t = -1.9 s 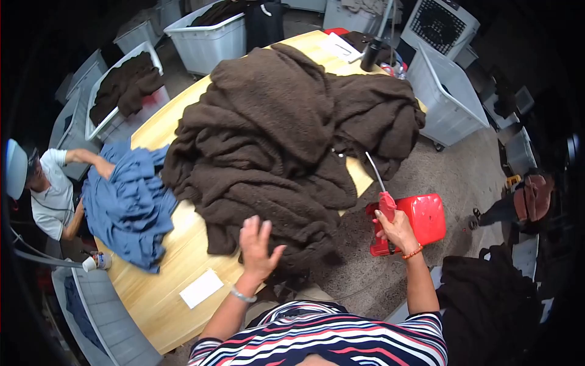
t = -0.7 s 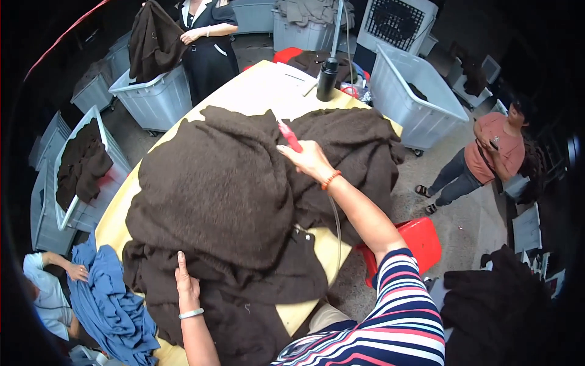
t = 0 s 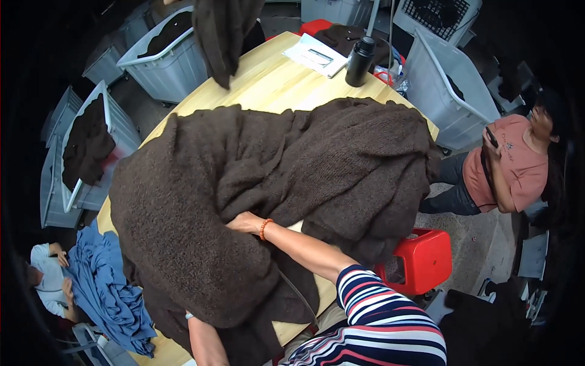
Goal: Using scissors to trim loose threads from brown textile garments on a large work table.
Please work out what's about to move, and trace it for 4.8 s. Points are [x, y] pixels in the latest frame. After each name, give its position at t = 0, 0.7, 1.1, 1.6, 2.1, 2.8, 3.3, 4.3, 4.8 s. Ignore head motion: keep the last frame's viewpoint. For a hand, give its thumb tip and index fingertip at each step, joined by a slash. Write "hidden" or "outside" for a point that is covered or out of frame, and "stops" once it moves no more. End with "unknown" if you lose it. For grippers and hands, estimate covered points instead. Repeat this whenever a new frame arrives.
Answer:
red-handled tool with long metal tip: [236, 199] [240, 269] [265, 269] [279, 165] [256, 180] [227, 199] [307, 241] [315, 261] [262, 271]
brown knit cardigan: [183, 229] [180, 297] [182, 288] [195, 246] [174, 266] [178, 259] [190, 275] [172, 285] [163, 307]
left hand: [178, 278]/[187, 271] [184, 351]/[179, 346] [177, 315]/[135, 292] [160, 306]/[140, 295] [174, 319]/[156, 310] [172, 304]/[155, 293] [146, 298]/[137, 289] [163, 235]/[159, 228] [142, 300]/[111, 290]
right hand: [220, 220]/[221, 214] [232, 293]/[229, 289] [262, 278]/[272, 280] [263, 178]/[267, 173] [181, 231]/[176, 225] [230, 209]/[243, 206] [306, 260]/[311, 266] [321, 279]/[327, 284] [272, 285]/[280, 285]

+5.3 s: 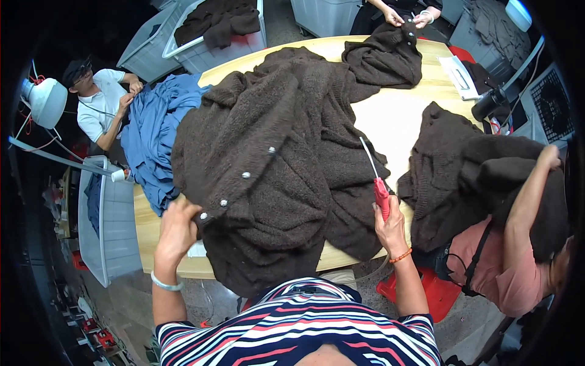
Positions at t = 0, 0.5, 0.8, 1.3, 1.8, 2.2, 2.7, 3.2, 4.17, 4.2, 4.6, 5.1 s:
red-handled tool with long metal tip: [379, 186] [343, 200] [314, 197] [312, 202] [298, 223] [304, 223] [285, 243] [283, 247] [305, 196] [304, 197] [315, 185] [299, 213]
brown knit cardigan: [256, 165] [262, 161] [260, 156] [256, 164] [253, 166] [249, 170] [250, 172] [243, 176] [243, 176] [243, 175] [247, 175] [232, 175]
left hand: [191, 223]/[197, 211] [269, 147]/[266, 139] [265, 150]/[264, 142] [259, 162]/[250, 145] [252, 184]/[250, 184] [241, 198]/[237, 193] [239, 211]/[239, 208] [225, 223]/[216, 211] [325, 257]/[333, 248] [322, 258]/[331, 249] [234, 221]/[225, 203] [99, 149]/[110, 136]
right hand: [376, 206]/[384, 201] [352, 218]/[352, 206] [325, 216]/[330, 208] [324, 219]/[329, 212] [314, 238]/[318, 230] [315, 240]/[320, 231] [304, 257]/[306, 246] [304, 259]/[298, 247] [309, 220]/[318, 205] [310, 221]/[317, 207] [312, 220]/[311, 204] [303, 244]/[296, 220]

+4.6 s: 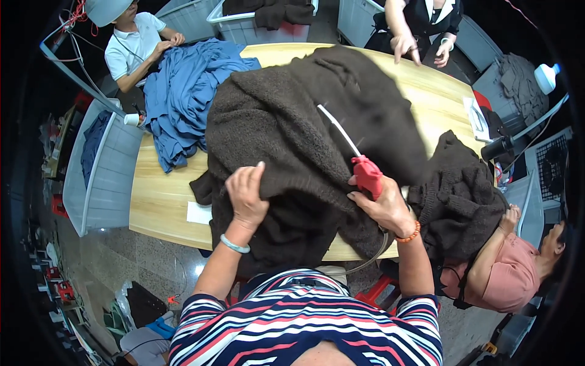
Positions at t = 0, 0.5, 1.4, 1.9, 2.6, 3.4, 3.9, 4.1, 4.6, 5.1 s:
red-handled tool with long metal tip: [363, 165] [341, 188] [345, 192] [349, 197] [346, 238] [377, 128] [380, 156] [375, 187] [357, 222] [357, 224]
brown knit cardigan: [297, 142] [280, 136] [302, 133] [299, 140] [288, 141] [310, 133] [321, 130] [312, 133] [289, 124] [280, 121]
left hand: [262, 187]/[262, 164] [137, 72]/[153, 64] [335, 217]/[346, 209] [313, 183]/[316, 187] [309, 201]/[310, 205] [324, 213]/[319, 215] [329, 166]/[324, 167] [319, 169]/[319, 171] [311, 179]/[307, 186] [271, 137]/[275, 139]
right hand: [352, 196]/[355, 182] [338, 219]/[336, 194] [340, 216]/[349, 190] [349, 212]/[350, 197] [357, 252]/[358, 238] [369, 149]/[371, 145] [372, 172]/[378, 167] [370, 202]/[377, 197] [361, 238]/[369, 234] [358, 237]/[364, 229]

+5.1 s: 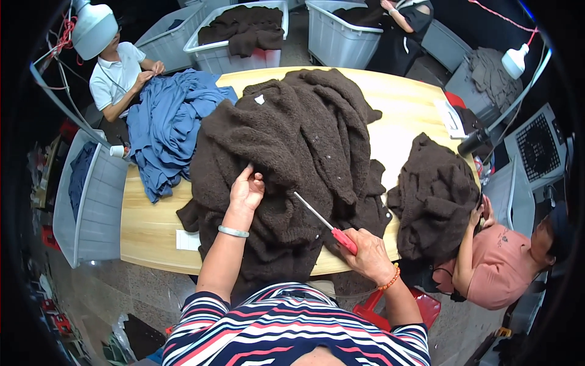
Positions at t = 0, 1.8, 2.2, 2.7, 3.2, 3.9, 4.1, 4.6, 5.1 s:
red-handled tool with long metal tip: [337, 234] [327, 229] [381, 216] [434, 200] [471, 186] [373, 202] [361, 183] [351, 175] [363, 198]
brown knit cardigan: [256, 146] [276, 147] [262, 254] [277, 228] [453, 141] [449, 182] stops
brown knit cardigan: hidden hidden [358, 147] [358, 147] [358, 147] [297, 151] stops
left hand: [249, 162]/[252, 163] [217, 153]/[213, 138] [146, 210]/[146, 173] [214, 210]/[206, 171] [411, 153]/[408, 140] [322, 145]/[316, 145] [317, 147]/[313, 151] [314, 150]/[308, 156] [326, 167]/[319, 162]
right hand: [340, 247]/[344, 239] [331, 243]/[337, 237] [268, 219]/[245, 222] [348, 171]/[351, 160] [468, 177]/[469, 175] [373, 217]/[374, 200] [363, 198]/[366, 188] [354, 189]/[360, 186] [364, 212]/[367, 203]

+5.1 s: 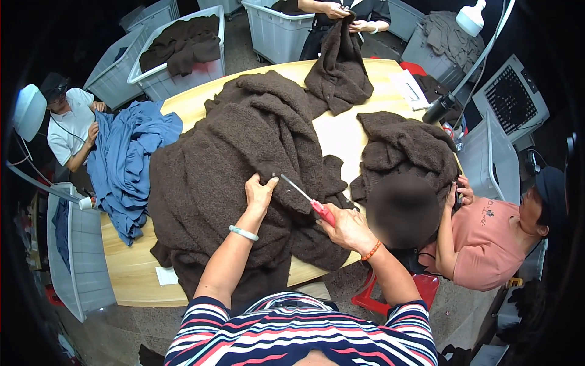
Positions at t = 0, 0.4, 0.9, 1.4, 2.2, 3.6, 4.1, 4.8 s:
red-handled tool with long metal tip: [317, 206] [312, 205] [308, 211] [324, 217] [323, 228] [352, 215] [336, 219] [328, 210]
brown knit cardigan: [239, 169] [239, 170] [238, 173] [244, 174] [244, 174] [210, 159] [225, 169] [240, 151]
left hand: [277, 178]/[269, 174] [271, 181]/[270, 181] [270, 182]/[268, 179] [284, 187]/[273, 191] [282, 201]/[280, 199] [117, 217]/[113, 186] [248, 203]/[240, 180] [268, 163]/[267, 162]
right hand: [320, 221]/[323, 210] [316, 220]/[325, 216] [315, 227]/[323, 220] [327, 234]/[331, 225] [329, 245]/[336, 239] [348, 230]/[353, 222] [334, 233]/[339, 227] [330, 226]/[334, 218]

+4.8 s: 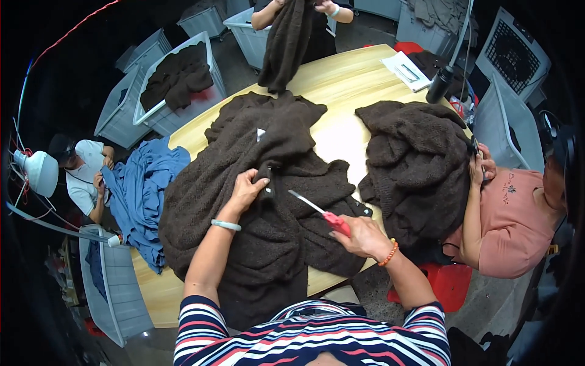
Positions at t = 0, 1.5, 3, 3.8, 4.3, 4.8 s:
red-handled tool with long metal tip: [330, 218] [250, 274] [326, 233] [307, 244] [289, 241] [279, 240]
brown knit cardigan: [238, 174] [220, 221] [234, 214] [237, 208] stops
left hand: [267, 180]/[266, 179] [157, 213]/[161, 209] [244, 224]/[244, 226] [245, 218]/[249, 214] [238, 207]/[241, 207] [242, 210]/[245, 212]
right hand: [334, 235]/[338, 224] [256, 293]/[253, 272] [330, 247]/[326, 232] [314, 256]/[313, 244] [300, 254]/[303, 246] [290, 250]/[297, 245]

